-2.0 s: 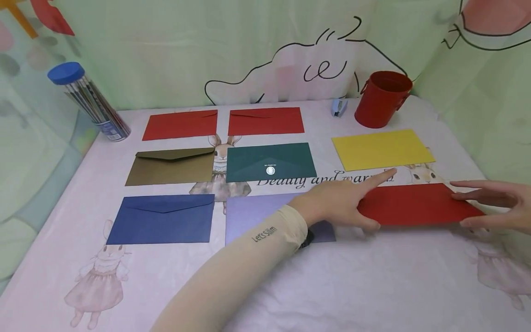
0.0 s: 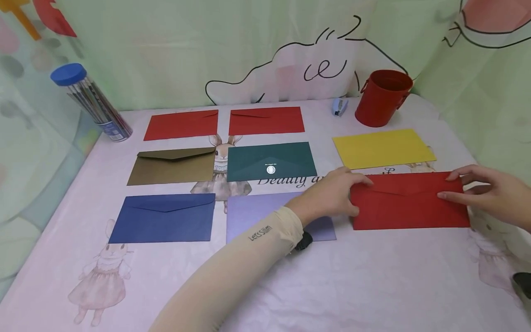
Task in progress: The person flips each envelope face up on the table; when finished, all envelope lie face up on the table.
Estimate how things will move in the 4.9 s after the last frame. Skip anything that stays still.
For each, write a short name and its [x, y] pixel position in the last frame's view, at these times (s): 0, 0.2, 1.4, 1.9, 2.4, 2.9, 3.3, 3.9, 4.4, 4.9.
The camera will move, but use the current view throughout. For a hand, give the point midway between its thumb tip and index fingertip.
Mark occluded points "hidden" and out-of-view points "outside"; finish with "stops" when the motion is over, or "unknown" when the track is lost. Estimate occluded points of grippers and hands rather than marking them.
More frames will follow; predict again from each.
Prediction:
yellow envelope: [383, 148] [383, 148] [379, 148] [380, 152] [381, 149] [391, 140] [386, 135] [381, 146] [374, 154] [371, 154]
left hand: [378, 198] [376, 202] [375, 166] [377, 152] [377, 142] [372, 118] [370, 121] [357, 141] [355, 140] [339, 133]
right hand: [454, 187] [448, 191] [414, 158] [414, 159] [415, 159] [427, 130] [426, 125] [420, 137] [410, 143] [394, 132]

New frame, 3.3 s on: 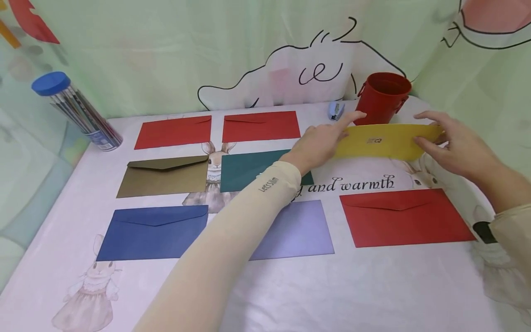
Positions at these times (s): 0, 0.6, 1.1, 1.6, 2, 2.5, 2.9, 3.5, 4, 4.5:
yellow envelope: [385, 141] [379, 151] [372, 159] stops
left hand: [368, 126] [355, 146] [353, 145] [336, 139] [277, 180] [255, 232] [252, 231] [253, 231] [251, 227] [248, 219]
right hand: [426, 129] [419, 141] [409, 147] [393, 137] [333, 187] [312, 219] [313, 227] [312, 230] [315, 228] [320, 212]

